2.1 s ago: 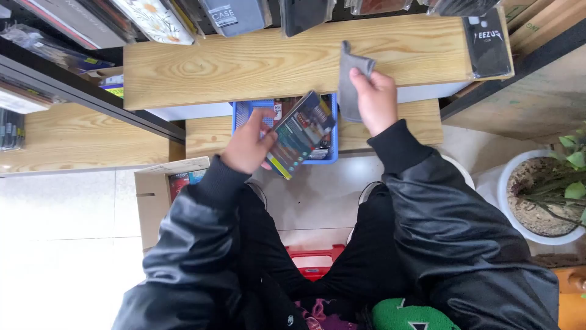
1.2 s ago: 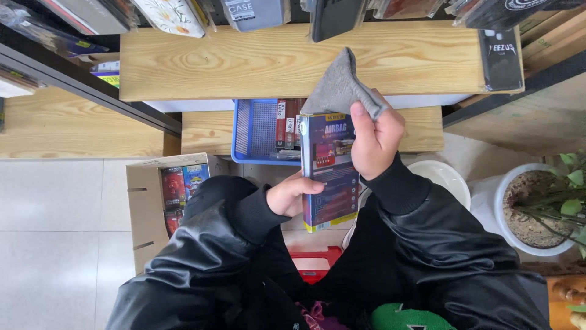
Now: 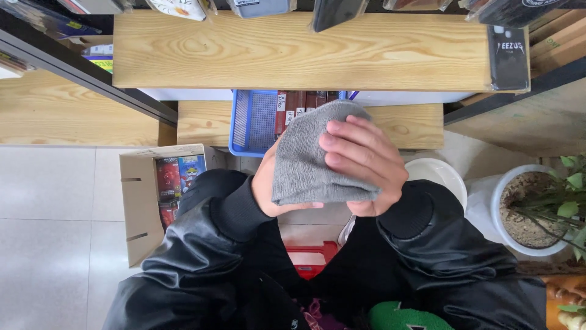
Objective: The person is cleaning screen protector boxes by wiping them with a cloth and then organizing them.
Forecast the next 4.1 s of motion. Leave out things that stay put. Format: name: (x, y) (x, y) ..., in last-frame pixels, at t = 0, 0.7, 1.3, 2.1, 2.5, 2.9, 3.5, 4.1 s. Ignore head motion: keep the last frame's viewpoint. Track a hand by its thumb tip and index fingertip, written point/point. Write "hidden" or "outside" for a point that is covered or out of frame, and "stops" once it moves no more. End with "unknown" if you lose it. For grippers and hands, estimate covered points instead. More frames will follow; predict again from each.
stack of blue screen protector boxes: hidden (319, 156) (310, 146) (309, 170) (320, 175) (317, 156) (318, 169) (322, 174)
gray cleaning cloth: (316, 156) (338, 108) (383, 87) (335, 173) (352, 141) (340, 190) (343, 145) (352, 149)
left hand: (327, 212)/(324, 153) (324, 210)/(319, 122) (317, 199)/(301, 113) (329, 213)/(319, 131) (328, 219)/(322, 137) (321, 206)/(317, 130) (324, 211)/(320, 136) (321, 221)/(327, 141)
right hand: (363, 205)/(323, 156) (361, 97)/(345, 100) (435, 83)/(402, 61) (365, 246)/(330, 194) (381, 190)/(346, 140) (376, 262)/(335, 210) (367, 208)/(338, 145) (380, 208)/(346, 147)

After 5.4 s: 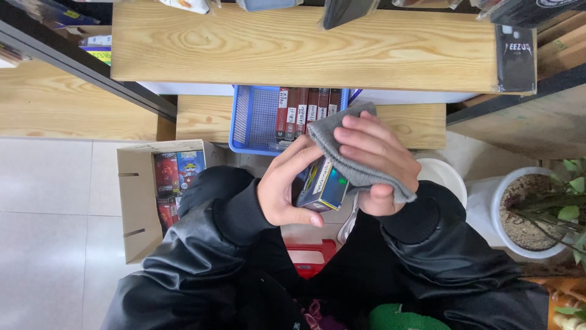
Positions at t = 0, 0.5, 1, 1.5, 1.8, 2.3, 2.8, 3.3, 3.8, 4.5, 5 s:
stack of blue screen protector boxes: (322, 180) (322, 173) (319, 180) (323, 173) (319, 172) (314, 179) (316, 174) (316, 169) (288, 146) (301, 164) (301, 174)
gray cleaning cloth: (353, 151) (353, 147) (347, 160) (367, 145) (348, 148) (341, 164) (345, 152) (357, 143) (292, 188) (312, 158) (315, 145)
left hand: (323, 227)/(334, 141) (325, 220)/(331, 134) (327, 220)/(333, 135) (318, 225)/(329, 137) (321, 215)/(324, 132) (327, 217)/(333, 138) (321, 219)/(328, 138) (312, 210)/(323, 132) (240, 108)/(304, 107) (273, 129)/(303, 128) (279, 131)/(308, 126)
right hand: (388, 202)/(339, 155) (367, 205)/(335, 148) (376, 208)/(332, 165) (389, 153)/(350, 123) (359, 203)/(332, 148) (365, 223)/(328, 170) (357, 210)/(331, 153) (378, 146)/(341, 117) (267, 240)/(255, 200) (283, 214)/(274, 163) (291, 194)/(280, 148)

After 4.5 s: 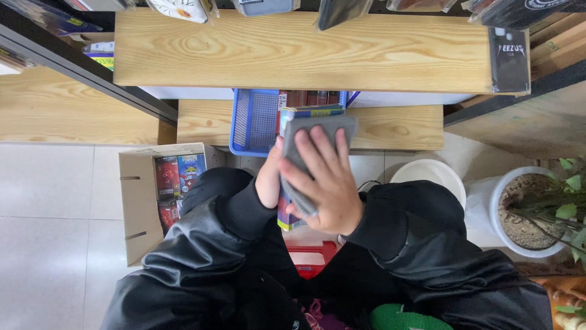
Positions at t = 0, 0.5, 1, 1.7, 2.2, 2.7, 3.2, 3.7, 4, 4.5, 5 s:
stack of blue screen protector boxes: (302, 165) (302, 174) (279, 139) (298, 155) (292, 146) (307, 180) (285, 146) (300, 150) (302, 175) (308, 181) (311, 169)
gray cleaning cloth: (313, 158) (316, 145) (284, 187) (361, 120) (301, 168) (334, 139) (312, 153) (303, 171) (322, 144) (333, 135) (361, 121)
left hand: (274, 130)/(304, 129) (280, 132)/(308, 127) (232, 124)/(301, 114) (277, 114)/(323, 115) (258, 107)/(300, 116) (313, 145)/(341, 146) (258, 113)/(301, 108) (272, 113)/(312, 118) (293, 122)/(326, 129) (323, 138)/(334, 173) (294, 137)/(334, 134)
right hand: (285, 213)/(276, 163) (293, 193)/(282, 148) (272, 247)/(247, 213) (388, 121)/(357, 86) (279, 212)/(264, 174) (320, 157)/(320, 108) (323, 202)/(303, 149) (283, 213)/(266, 177) (299, 184)/(291, 140) (324, 154)/(323, 107) (380, 115)/(359, 85)

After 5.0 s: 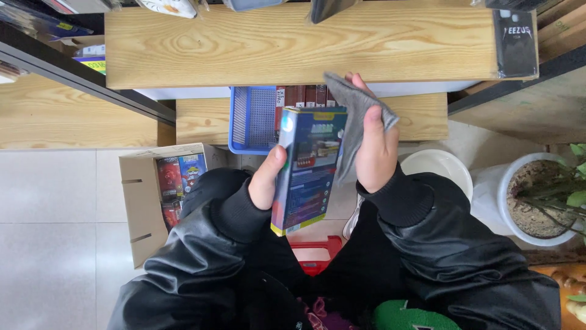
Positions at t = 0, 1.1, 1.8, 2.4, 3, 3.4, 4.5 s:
stack of blue screen protector boxes: (307, 170) (286, 144) (252, 115) (307, 154) (225, 107) (274, 130) (297, 144)
gray cleaning cloth: (357, 117) (315, 159) (289, 187) (357, 128) (295, 189) (324, 170) (339, 139)
left hand: (287, 137)/(329, 132) (261, 126)/(257, 94) (222, 112)/(224, 91) (285, 135)/(276, 101) (197, 110)/(186, 95) (246, 125)/(226, 93) (273, 130)/(259, 97)
right hand: (377, 111)/(354, 79) (322, 216)/(299, 160) (305, 244)/(276, 190) (367, 157)/(358, 99) (308, 236)/(282, 183) (331, 196)/(308, 144) (340, 171)/(329, 118)

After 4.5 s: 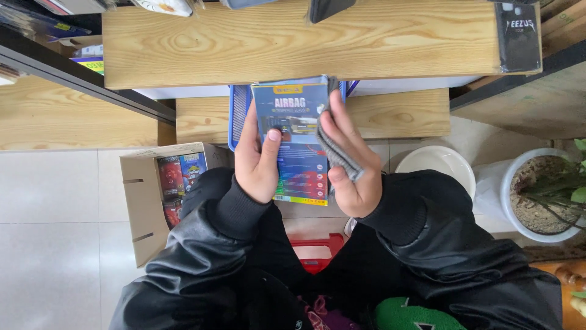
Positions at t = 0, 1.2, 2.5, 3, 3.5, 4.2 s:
stack of blue screen protector boxes: (294, 143) (246, 118) (293, 141) (227, 107) (265, 127) (302, 149)
gray cleaning cloth: (334, 138) (310, 175) (341, 148) (296, 177) (316, 174) (359, 152)
left hand: (270, 129)/(256, 96) (217, 120)/(194, 93) (262, 127)/(242, 92) (199, 107)/(184, 89) (237, 123)/(217, 90) (275, 142)/(257, 103)
right hand: (336, 170)/(324, 116) (312, 194)/(291, 150) (346, 168)/(331, 114) (303, 210)/(280, 164) (324, 197)/(298, 151) (386, 168)/(356, 110)

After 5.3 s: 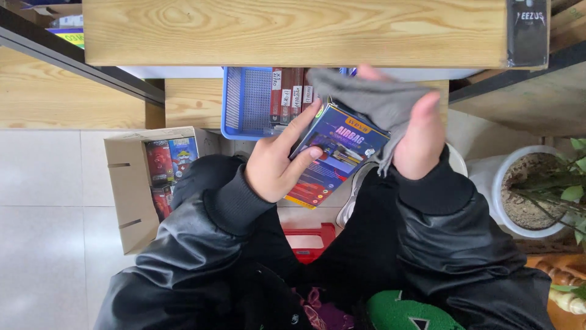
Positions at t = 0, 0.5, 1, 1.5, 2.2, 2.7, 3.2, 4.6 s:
stack of blue screen protector boxes: (330, 154) (357, 145) (357, 162) (300, 153) (280, 138) (277, 133) (294, 169) (303, 180)
gray cleaning cloth: (377, 105) (440, 136) (421, 140) (334, 115) (283, 162) (278, 175) (308, 141) (312, 125)
left hand: (317, 149)/(313, 105) (340, 128)/(342, 94) (343, 141)/(344, 110) (303, 144)/(299, 103) (254, 117)/(280, 73) (232, 108)/(287, 91) (267, 137)/(301, 98) (290, 143)/(312, 105)
right hand: (440, 94)/(373, 66) (490, 130)/(455, 82) (447, 136)/(407, 109) (355, 131)/(330, 83) (270, 228)/(254, 183) (267, 241)/(248, 196) (286, 196)/(284, 141) (314, 155)/(313, 95)

